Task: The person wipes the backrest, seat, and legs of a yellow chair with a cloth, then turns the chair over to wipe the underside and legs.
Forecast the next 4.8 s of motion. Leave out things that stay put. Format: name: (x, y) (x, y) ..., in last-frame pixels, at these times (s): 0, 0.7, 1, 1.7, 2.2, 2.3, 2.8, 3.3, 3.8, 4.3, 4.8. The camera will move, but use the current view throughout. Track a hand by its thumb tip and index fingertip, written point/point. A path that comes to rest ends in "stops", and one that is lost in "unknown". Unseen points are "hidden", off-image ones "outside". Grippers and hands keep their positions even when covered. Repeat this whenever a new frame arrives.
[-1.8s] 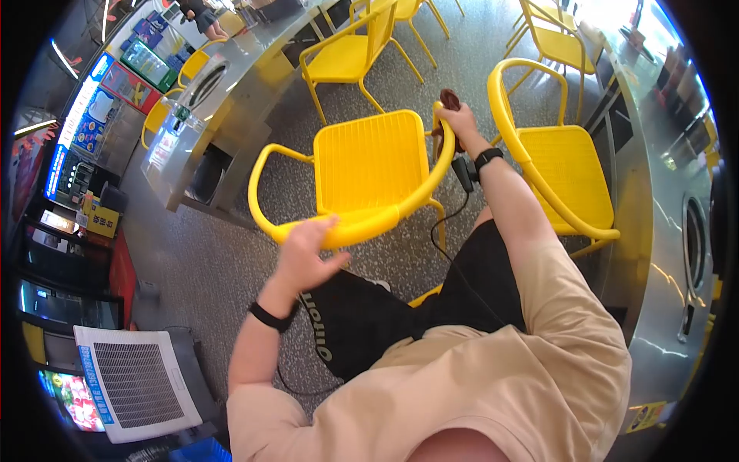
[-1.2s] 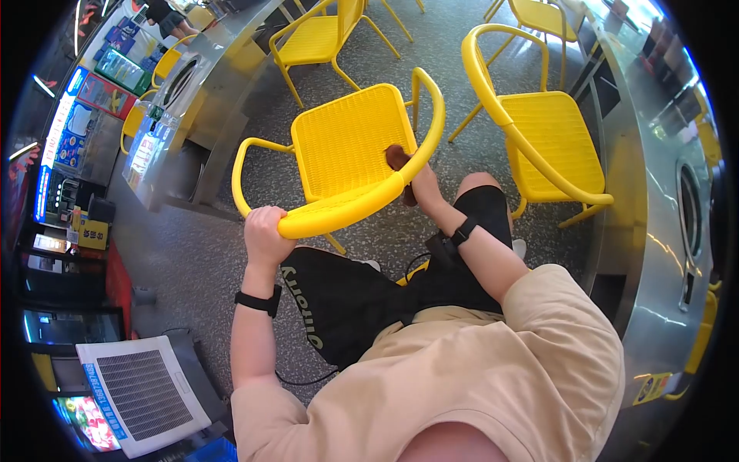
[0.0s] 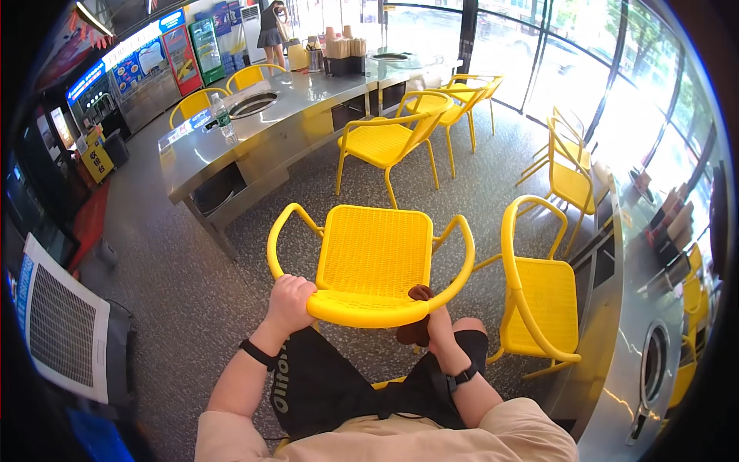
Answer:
yellow chair: (374, 259) (382, 262) (388, 263) stops
brown cloth: (416, 321) (409, 295) (412, 299) (419, 297) (406, 293) (408, 297) (427, 297) (411, 295) stops
right hand: (430, 295)/(420, 288) (413, 292)/(406, 289) (415, 292)/(410, 290) (425, 298)/(417, 289) (408, 294)/(404, 293) (410, 293)/(406, 293) (432, 298)/(422, 292) (415, 293)/(407, 289) (410, 293)/(409, 289) (412, 294)/(410, 290) (417, 295)/(412, 293)

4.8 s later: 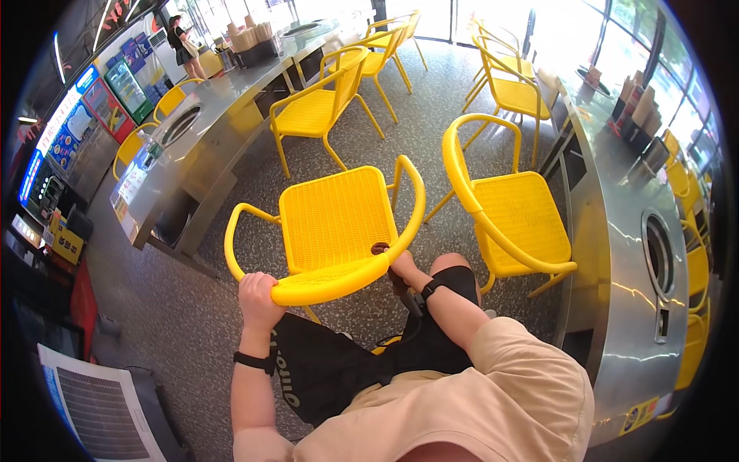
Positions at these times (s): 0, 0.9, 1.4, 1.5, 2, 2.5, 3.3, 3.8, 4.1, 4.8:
yellow chair: (336, 229) (334, 225) (335, 225) (335, 226) (336, 226) (337, 227) (337, 227) (339, 228) (353, 228) (358, 228)

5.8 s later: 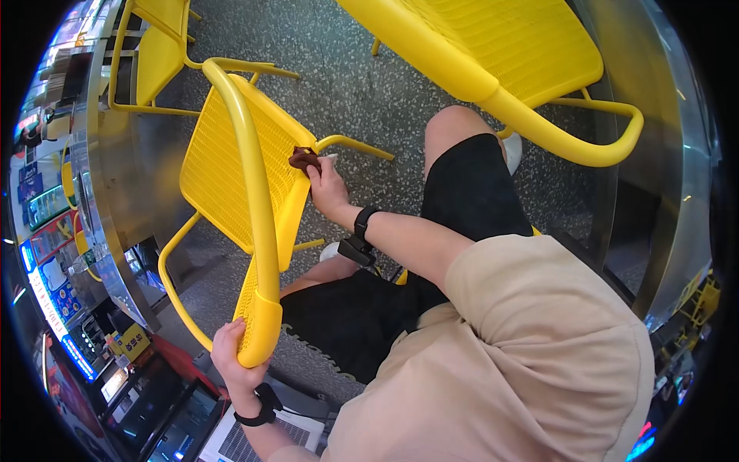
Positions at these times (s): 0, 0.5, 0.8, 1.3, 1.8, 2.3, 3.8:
yellow chair: (248, 179) (251, 171) (251, 169) (250, 164) stops
brown cloth: (304, 159) (378, 149) (391, 153) (388, 162) (392, 155) (361, 166) (379, 168)
left hand: (271, 349)/(243, 327) (275, 367)/(245, 321) (275, 365)/(244, 322) (273, 361)/(241, 311) (276, 356)/(240, 309) stops
right hand: (313, 165)/(317, 161) (385, 149)/(387, 154) (388, 154)/(391, 155) (390, 153)/(389, 156) (393, 149)/(394, 153) (365, 152)/(362, 154) (391, 155)/(390, 158)

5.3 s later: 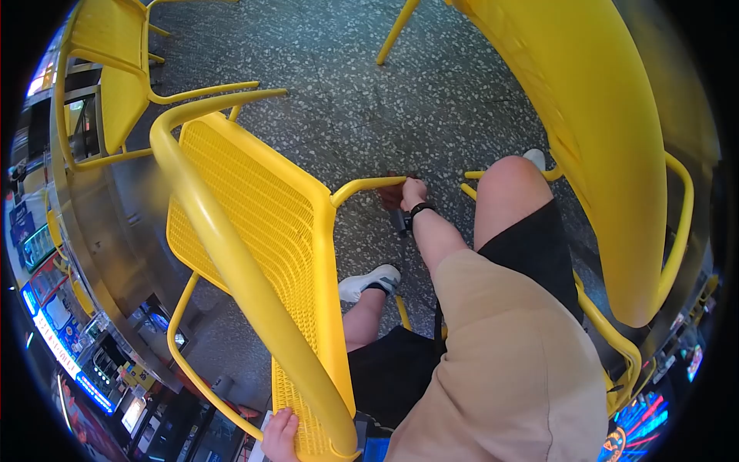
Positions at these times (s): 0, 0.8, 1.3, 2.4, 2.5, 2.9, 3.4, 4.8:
yellow chair: (259, 236) (259, 234) (259, 234) (272, 373) (274, 410) (267, 460) (260, 364) (322, 337)
brown cloth: (393, 194) (391, 194) (391, 192) (372, 254) (370, 249) (389, 267) (394, 249) (344, 200)
left hand: (345, 451)/(295, 423) (343, 449)/(293, 420) (339, 451)/(290, 419) (317, 441)/(294, 432) (326, 448)/(301, 437) outside/(318, 434) (255, 424)/(258, 404) (340, 445)/(340, 431)
right hand: (409, 178)/(407, 179) (407, 179)/(405, 179) (408, 173)/(406, 174) (376, 239)/(373, 232) (368, 232)/(360, 229) (376, 252)/(370, 246) (379, 246)/(391, 213) (347, 210)/(344, 189)

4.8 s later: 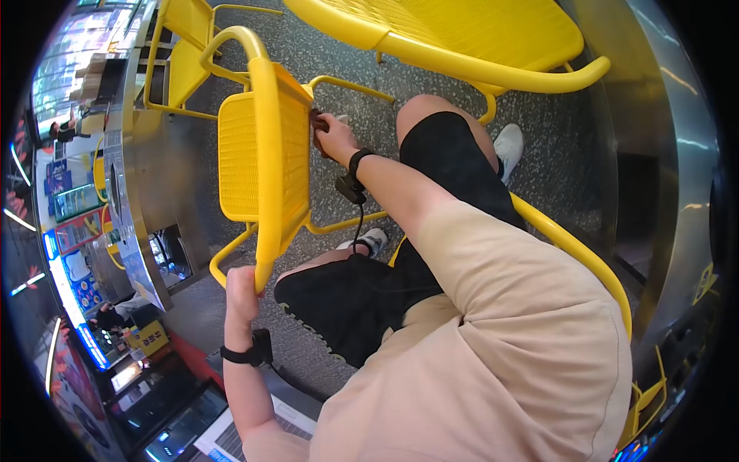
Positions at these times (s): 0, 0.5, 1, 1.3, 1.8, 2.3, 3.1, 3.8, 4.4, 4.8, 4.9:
brown cloth: (319, 125) (339, 124) (329, 118) (314, 128) (316, 111) (314, 119) (321, 155) (319, 111) (317, 121) stops
right hand: (318, 130)/(320, 120) (310, 129)/(306, 117) (313, 131)/(307, 117) (310, 144)/(307, 128) (313, 128)/(307, 116) (315, 136)/(308, 126) (327, 173)/(305, 172) (322, 129)/(307, 116) (311, 137)/(310, 123) (315, 139)/(306, 115) (317, 140)/(306, 115)

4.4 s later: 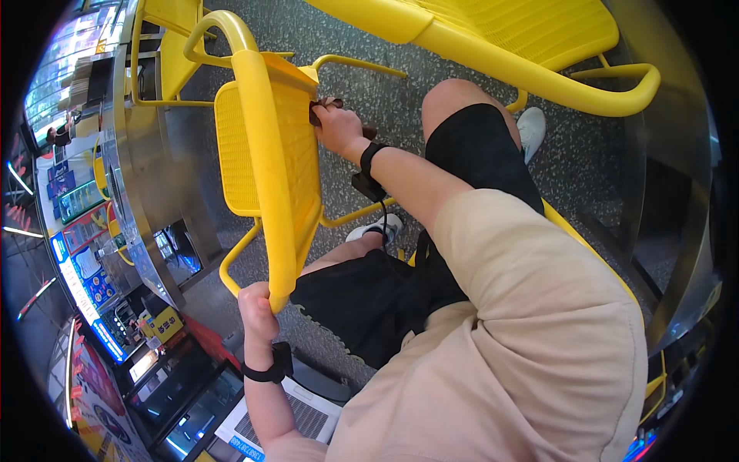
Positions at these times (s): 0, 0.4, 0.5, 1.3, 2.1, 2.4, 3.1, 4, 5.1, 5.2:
yellow chair: (268, 155) (267, 154) (267, 153) (265, 162) (254, 198) (258, 186) (274, 161) stops
brown cloth: (324, 109) (327, 108) (327, 107) (319, 128) (371, 104) (357, 117) (329, 125) (325, 131) (328, 144) (328, 144)
left hand: (260, 296)/(281, 297) (259, 297)/(282, 296) (258, 297)/(282, 296) (261, 293)/(275, 304) (285, 294)/(262, 296) (283, 290)/(259, 294) (282, 302)/(258, 298) stops
right hand: (319, 126)/(316, 111) (323, 129)/(311, 102) (325, 129)/(312, 102) (325, 142)/(315, 126) (364, 78)/(355, 81) (340, 97)/(336, 102) (326, 153)/(316, 134) (320, 147)/(317, 131) (312, 140)/(320, 131) (312, 140)/(321, 130)

